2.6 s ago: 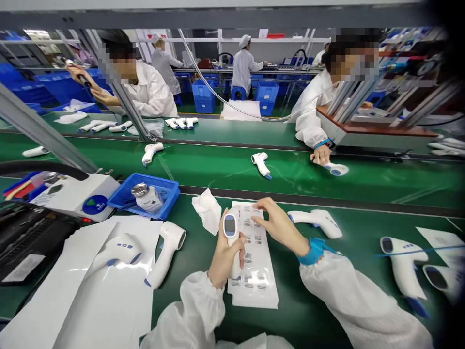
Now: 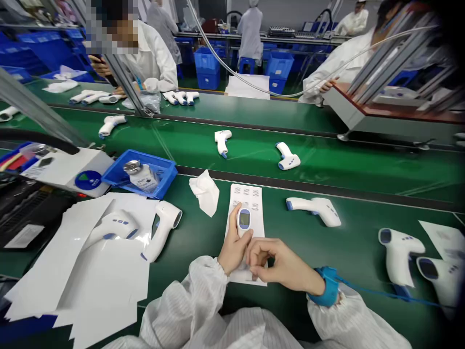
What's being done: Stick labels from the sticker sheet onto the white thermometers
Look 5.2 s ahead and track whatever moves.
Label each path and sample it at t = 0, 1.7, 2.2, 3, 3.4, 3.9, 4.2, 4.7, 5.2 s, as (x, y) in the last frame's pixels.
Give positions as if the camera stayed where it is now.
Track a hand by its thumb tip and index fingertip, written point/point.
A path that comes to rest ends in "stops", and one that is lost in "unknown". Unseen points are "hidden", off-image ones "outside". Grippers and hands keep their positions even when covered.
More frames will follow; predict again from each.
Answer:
white and blue infrared thermometer: (244, 227) (245, 229) (246, 230) (244, 232) (234, 210) (232, 208) (229, 207) (242, 222) (253, 178)
left hand: (252, 225)/(241, 202) (247, 224)/(241, 204) (247, 224)/(240, 205) (245, 220)/(244, 206) (236, 213)/(234, 202) (236, 216)/(234, 203) (234, 215)/(231, 201) (252, 235)/(240, 198) (231, 194)/(233, 166)
right hand: (250, 270)/(257, 271) (250, 213)/(250, 214) (248, 211)/(250, 213) (246, 210)/(247, 211) (249, 208)/(247, 213) (245, 214)/(248, 217) (241, 220)/(247, 216) (242, 202)/(242, 206) (244, 183)/(249, 176)

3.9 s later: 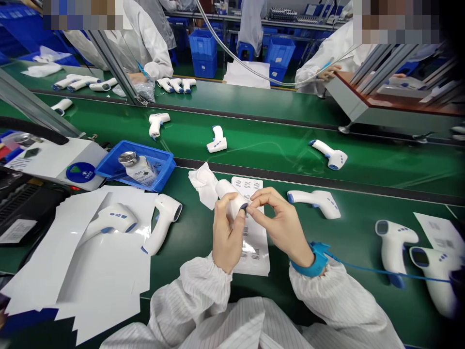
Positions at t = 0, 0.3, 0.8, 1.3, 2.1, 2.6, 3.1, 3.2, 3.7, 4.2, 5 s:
white and blue infrared thermometer: (234, 202) (231, 200) (244, 215) (255, 171) (335, 155) (356, 219) (361, 220) stops
white and blue infrared thermometer: (218, 141) (218, 141) (218, 141) (218, 141) (193, 131) (186, 130) (215, 123) (235, 129) (238, 231) (243, 219) (247, 216)
left hand: (239, 210)/(236, 196) (237, 209)/(234, 194) (255, 228)/(242, 191) (234, 187)/(235, 158) (200, 131)/(199, 125) (187, 132)/(185, 127) (210, 134)/(209, 126) (226, 145)/(223, 135) (240, 210)/(218, 188) (247, 208)/(230, 190) (255, 213)/(243, 190)
right hand: (249, 207)/(252, 211) (245, 214)/(251, 209) (246, 196)/(246, 200) (245, 176)/(250, 169) (343, 169)/(352, 151) (376, 208)/(350, 187) (330, 187)/(326, 172) (301, 177)/(295, 163) (247, 201)/(244, 193) (249, 206)/(245, 209) (251, 202)/(252, 206)

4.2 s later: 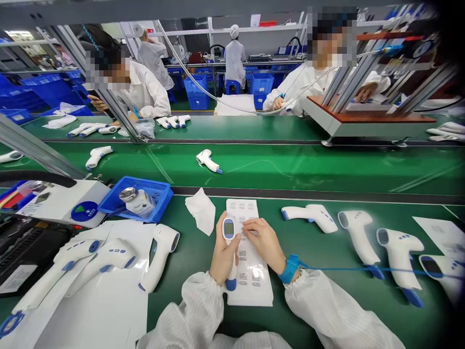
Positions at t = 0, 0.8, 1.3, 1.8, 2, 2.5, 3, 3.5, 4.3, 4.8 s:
white and blue infrared thermometer: (230, 244) (232, 241) (232, 242) (231, 242) (231, 242) (229, 242) (217, 224) (214, 155) stops
white and blue infrared thermometer: hidden (310, 175) (310, 175) (310, 175) (310, 175) (310, 175) (310, 175) (277, 167) (241, 236) (235, 241)
left hand: (241, 231)/(225, 214) (249, 236)/(237, 213) (248, 236)/(237, 213) (241, 234)/(235, 215) (241, 233)/(236, 215) (242, 242)/(233, 215) (225, 227)/(211, 206) (232, 229)/(230, 215) (248, 242)/(251, 215) (245, 232)/(230, 211)
right hand: (245, 229)/(241, 232) (243, 225)/(245, 229) (242, 222)/(242, 225) (241, 222)/(241, 224) (241, 222)/(241, 224) (236, 230)/(233, 218) (231, 238)/(231, 230) (257, 172)/(270, 163) (249, 239)/(231, 203) (254, 215)/(252, 217)

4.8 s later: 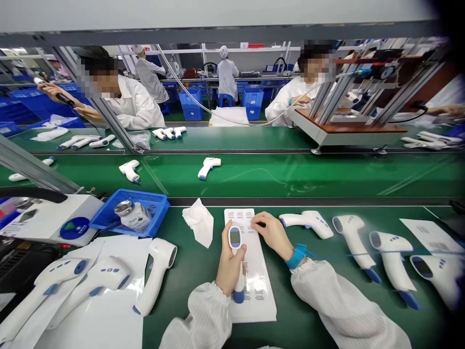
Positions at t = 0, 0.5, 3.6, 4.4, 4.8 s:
white and blue infrared thermometer: (237, 252) (237, 252) hidden (237, 257) (228, 229)
right hand: (253, 224)/(251, 226) (252, 224)/(250, 226) (242, 231)/(241, 232) (237, 228)/(238, 231) (240, 230)/(242, 234)

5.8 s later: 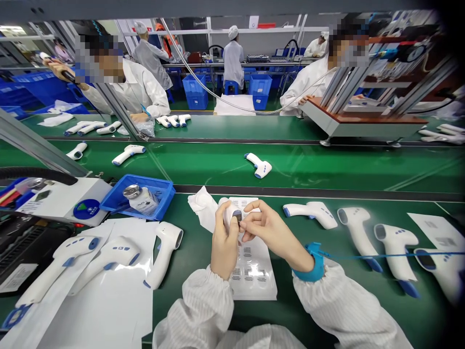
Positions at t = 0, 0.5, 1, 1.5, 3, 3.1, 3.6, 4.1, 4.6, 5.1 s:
white and blue infrared thermometer: (234, 215) (240, 238) (238, 231) (226, 221) (247, 154) stops
white and blue infrared thermometer: (259, 165) (259, 165) (259, 165) (259, 165) (228, 228) (232, 227) (236, 223) (238, 223) (243, 228) (243, 227)
left hand: (233, 215)/(230, 203) (252, 236)/(239, 205) (248, 245)/(234, 203) (243, 233)/(220, 193) (240, 220)/(220, 203) (244, 221)/(223, 204) (244, 216)/(229, 197) (245, 215)/(231, 197) (251, 223)/(239, 200) (251, 224)/(239, 199)
right hand: (239, 223)/(244, 214) (241, 210)/(239, 214) (236, 232)/(234, 211) (245, 224)/(241, 224) (249, 210)/(247, 210) (250, 213)/(248, 215) (245, 211)/(243, 213) (255, 239)/(257, 240) (244, 208)/(246, 210) (244, 206)/(245, 208)

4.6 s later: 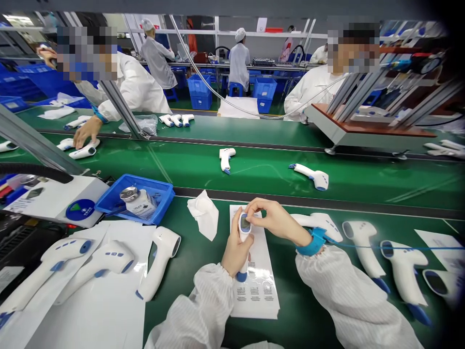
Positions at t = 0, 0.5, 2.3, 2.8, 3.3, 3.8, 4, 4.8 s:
white and blue infrared thermometer: (244, 238) (245, 237) (244, 240) (238, 216) (239, 237) (243, 236) (241, 236) (237, 242)
left hand: (253, 234)/(241, 207) (253, 234)/(241, 207) (244, 224)/(243, 211) (239, 221)/(237, 207) (241, 220)/(237, 208) (251, 246)/(238, 209) (249, 248)/(237, 209) (240, 234)/(232, 209)
right hand: (247, 218)/(249, 220) (247, 215)/(248, 218) (248, 216)/(246, 217) (248, 218)/(252, 223) (250, 218)/(256, 212) (240, 231)/(241, 216) (240, 234)/(239, 218) (244, 232)/(250, 237)

